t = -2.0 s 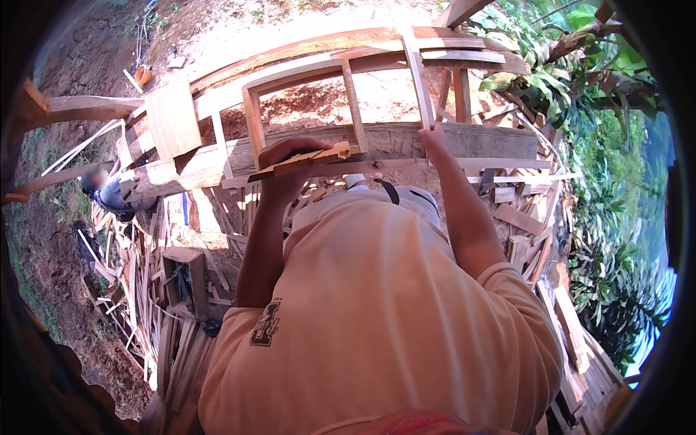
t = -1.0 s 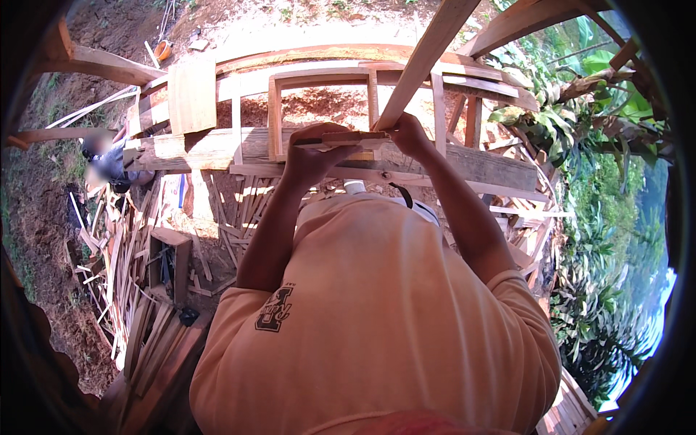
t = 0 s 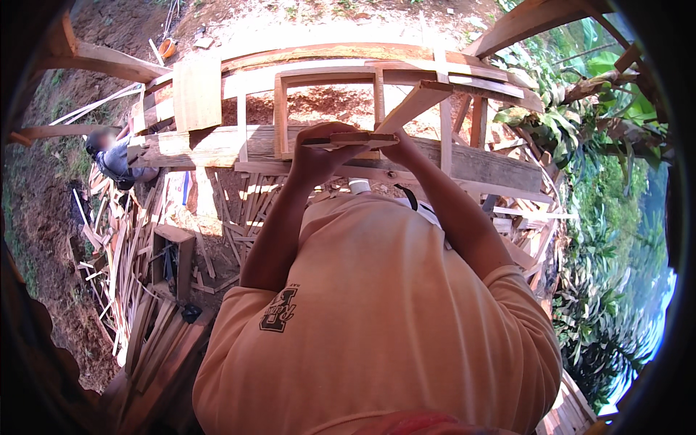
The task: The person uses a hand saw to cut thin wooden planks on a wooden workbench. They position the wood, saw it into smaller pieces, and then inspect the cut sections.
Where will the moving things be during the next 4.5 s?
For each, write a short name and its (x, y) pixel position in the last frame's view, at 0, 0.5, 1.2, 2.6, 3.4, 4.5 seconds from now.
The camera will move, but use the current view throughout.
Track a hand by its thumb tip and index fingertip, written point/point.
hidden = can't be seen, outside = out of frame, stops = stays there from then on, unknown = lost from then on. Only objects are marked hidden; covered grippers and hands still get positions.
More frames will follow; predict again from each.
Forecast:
bundle of thin brown wooden planks: (351, 139) (350, 137) (343, 144) (340, 132) (366, 128) (446, 117)
long pale wooden strip: (409, 110) (389, 122) (388, 138) (429, 115) stops
left hand: (365, 148)/(358, 135) (363, 146)/(358, 134) (358, 150)/(354, 138) (357, 142)/(349, 128) (329, 96)/(318, 93) (312, 173)/(317, 179)
right hand: (373, 140)/(372, 139) (372, 144)/(373, 139) (372, 148)/(373, 146) (391, 154)/(409, 126) (402, 158)/(398, 115) (428, 128)/(434, 133)

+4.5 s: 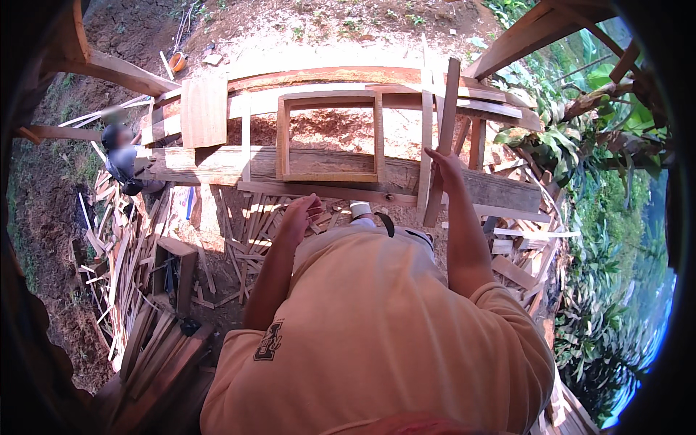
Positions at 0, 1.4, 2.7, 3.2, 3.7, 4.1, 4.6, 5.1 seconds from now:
bundle of thin brown wooden planks: (445, 139) (547, 200) (543, 234) (539, 235) (543, 242) (540, 229) (527, 230) (531, 222)
left hand: (312, 194)/(317, 199) (479, 219)/(476, 200) outside outside (471, 415)/(507, 339) (380, 234)/(366, 235) (334, 239)/(332, 249) (355, 213)/(351, 217)
right hand: (427, 151)/(433, 155) (529, 176)/(527, 178) (518, 239)/(516, 246) (512, 247)/(517, 250) (519, 251)/(516, 258) (516, 243)/(516, 248) (504, 249)/(507, 254) (507, 235)/(505, 244)

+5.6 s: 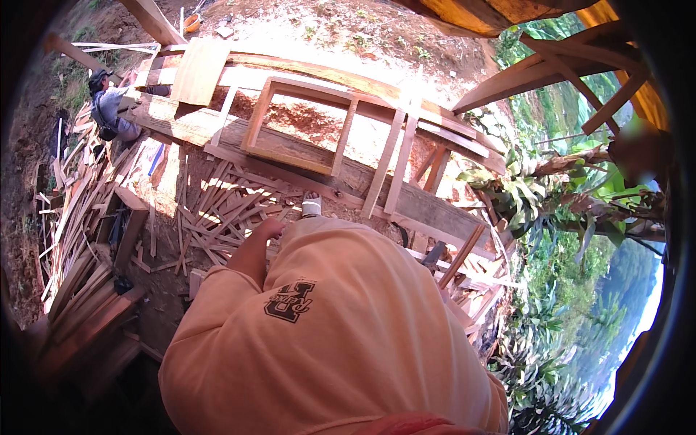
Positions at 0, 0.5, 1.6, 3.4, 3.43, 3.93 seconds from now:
bundle of thin brown wooden planks: (460, 259) (462, 237) (449, 195) (387, 157) stops
left hand: (289, 222)/(284, 230) (320, 198)/(316, 205) (285, 234)/(280, 237) (294, 215)/(290, 219) (296, 215)/(291, 219) (298, 221)/(291, 224)
right hand: (435, 279)/(440, 286) (439, 260)/(441, 265) (435, 212)/(436, 214) (410, 280)/(408, 274) (411, 281)/(408, 275) (414, 285)/(410, 277)

